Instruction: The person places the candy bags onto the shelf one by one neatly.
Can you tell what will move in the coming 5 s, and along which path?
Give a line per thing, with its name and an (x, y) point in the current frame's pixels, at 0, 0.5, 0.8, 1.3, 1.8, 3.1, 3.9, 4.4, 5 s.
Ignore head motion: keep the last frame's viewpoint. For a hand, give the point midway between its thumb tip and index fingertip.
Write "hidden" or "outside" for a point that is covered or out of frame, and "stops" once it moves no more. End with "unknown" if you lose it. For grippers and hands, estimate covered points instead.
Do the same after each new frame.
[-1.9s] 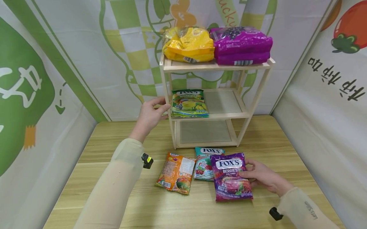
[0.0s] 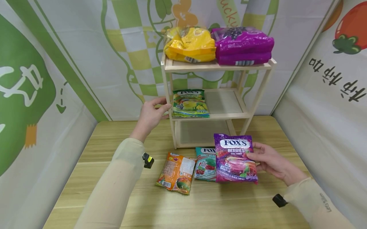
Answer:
purple Fox's Berries candy bag: (235, 158) (235, 153) (236, 151) (234, 145) (231, 139) (226, 130) (226, 123) (226, 119) (227, 114)
right hand: (239, 150) (240, 146) (241, 143) (239, 137) (235, 131) (232, 124) (235, 118) (238, 115) (242, 114)

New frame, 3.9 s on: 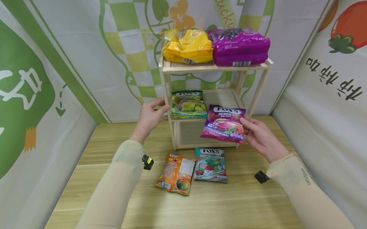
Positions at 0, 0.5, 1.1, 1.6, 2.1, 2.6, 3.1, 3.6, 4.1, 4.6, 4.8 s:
purple Fox's Berries candy bag: (224, 123) (225, 119) (225, 115) (226, 114) (225, 114) (225, 114) (224, 113) stops
right hand: (233, 118) (236, 115) (240, 114) (236, 119) (227, 123) (228, 122) (225, 121) (221, 122) stops

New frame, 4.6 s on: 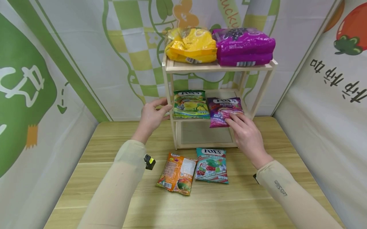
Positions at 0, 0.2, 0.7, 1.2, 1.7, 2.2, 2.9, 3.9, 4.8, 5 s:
purple Fox's Berries candy bag: (227, 112) (226, 111) (226, 110) (225, 108) (225, 107) (226, 105) stops
right hand: (223, 122) (223, 121) (223, 120) (223, 119) (222, 117) (222, 115) (222, 114) (227, 114) (253, 110) (251, 107)

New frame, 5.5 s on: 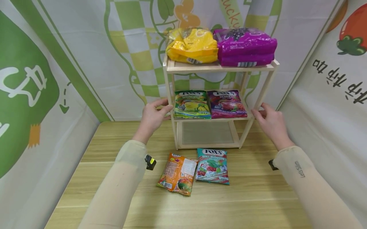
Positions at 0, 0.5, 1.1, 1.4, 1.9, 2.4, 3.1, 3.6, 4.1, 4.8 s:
orange Fox's Fruits candy bag: (178, 174) (178, 174) (178, 174) (178, 174) (178, 174) (178, 174) (180, 175) (171, 172) (166, 168) (186, 180)
left hand: (168, 103) (168, 103) (167, 103) (162, 112) (159, 138) (161, 156) (166, 169) (160, 163) (160, 158) (170, 158)

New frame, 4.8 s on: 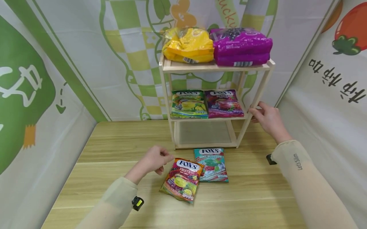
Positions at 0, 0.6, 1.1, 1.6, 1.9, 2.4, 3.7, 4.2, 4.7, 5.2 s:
orange Fox's Fruits candy bag: (183, 180) (183, 180) (183, 180) (184, 181) (185, 181) (187, 180) (191, 168) (191, 163) (190, 157) (191, 152)
left hand: (168, 158) (165, 167) (166, 176) (169, 178) (170, 180) (172, 177) (177, 161) (178, 156) (178, 152) (180, 148)

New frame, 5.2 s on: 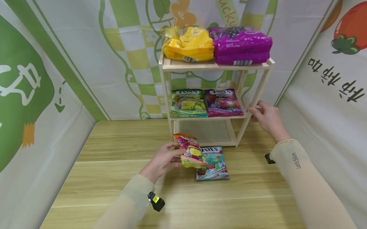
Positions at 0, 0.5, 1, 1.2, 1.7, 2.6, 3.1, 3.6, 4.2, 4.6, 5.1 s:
orange Fox's Fruits candy bag: (190, 151) (190, 149) (191, 148) (191, 147) (191, 144) (189, 138) (188, 138) (188, 138) (188, 137) stops

